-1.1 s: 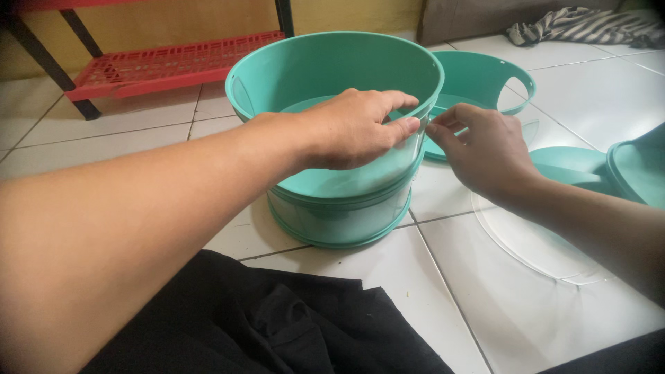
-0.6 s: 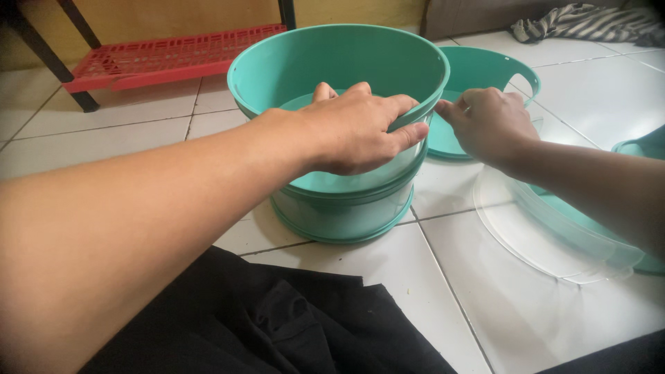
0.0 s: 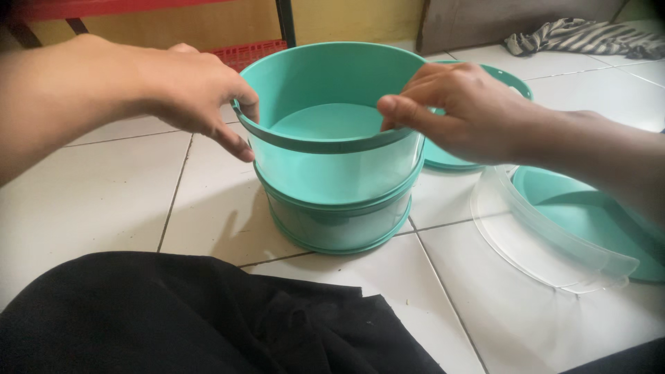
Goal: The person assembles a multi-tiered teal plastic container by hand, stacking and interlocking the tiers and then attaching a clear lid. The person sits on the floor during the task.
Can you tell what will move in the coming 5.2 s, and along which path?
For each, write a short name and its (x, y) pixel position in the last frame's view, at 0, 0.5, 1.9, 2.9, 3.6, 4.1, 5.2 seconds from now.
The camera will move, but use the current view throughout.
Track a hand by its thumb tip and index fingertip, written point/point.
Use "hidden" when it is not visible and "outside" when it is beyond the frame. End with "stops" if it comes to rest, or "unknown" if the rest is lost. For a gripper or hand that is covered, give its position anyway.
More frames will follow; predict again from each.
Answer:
teal plastic container tier: (636, 172) (636, 172) (636, 172) outside outside (504, 1) (331, 104)
left hand: (247, 164)/(247, 125) (258, 149)/(253, 134) (335, 153)/(318, 145) (561, 213)/(565, 177) (541, 183)/(548, 157) (362, 53)/(365, 1) (238, 145)/(245, 128)
right hand: (386, 111)/(395, 130) (383, 137)/(388, 141) (416, 162)/(406, 129) outside outside outside outside/(402, 40)

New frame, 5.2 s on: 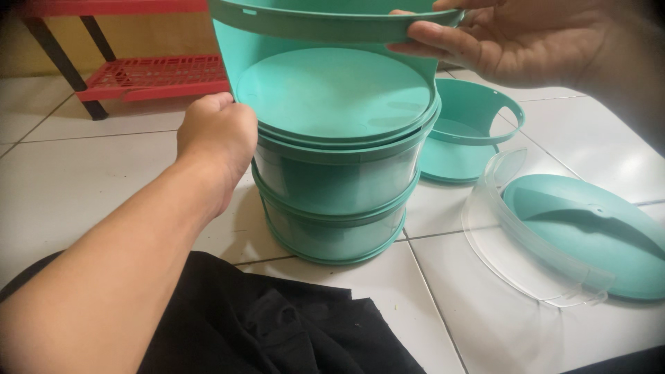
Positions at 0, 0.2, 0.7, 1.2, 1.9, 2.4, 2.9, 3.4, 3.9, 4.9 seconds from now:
left hand: (239, 122)/(247, 110) (250, 112)/(252, 127) (256, 111)/(250, 127) (240, 123)/(239, 132) (244, 118)/(234, 121) (234, 106)/(233, 119) (234, 109)/(231, 110) (249, 111)/(240, 115) (245, 115)/(243, 121) (254, 109)/(253, 116)
right hand: outside/(406, 30) outside/(417, 31) outside/(441, 20) (433, 143)/(433, 111) (440, 92)/(433, 93) (433, 116)/(424, 116) (431, 102)/(425, 111) (426, 112)/(418, 116) (417, 134)/(414, 124) (451, 129)/(450, 132)

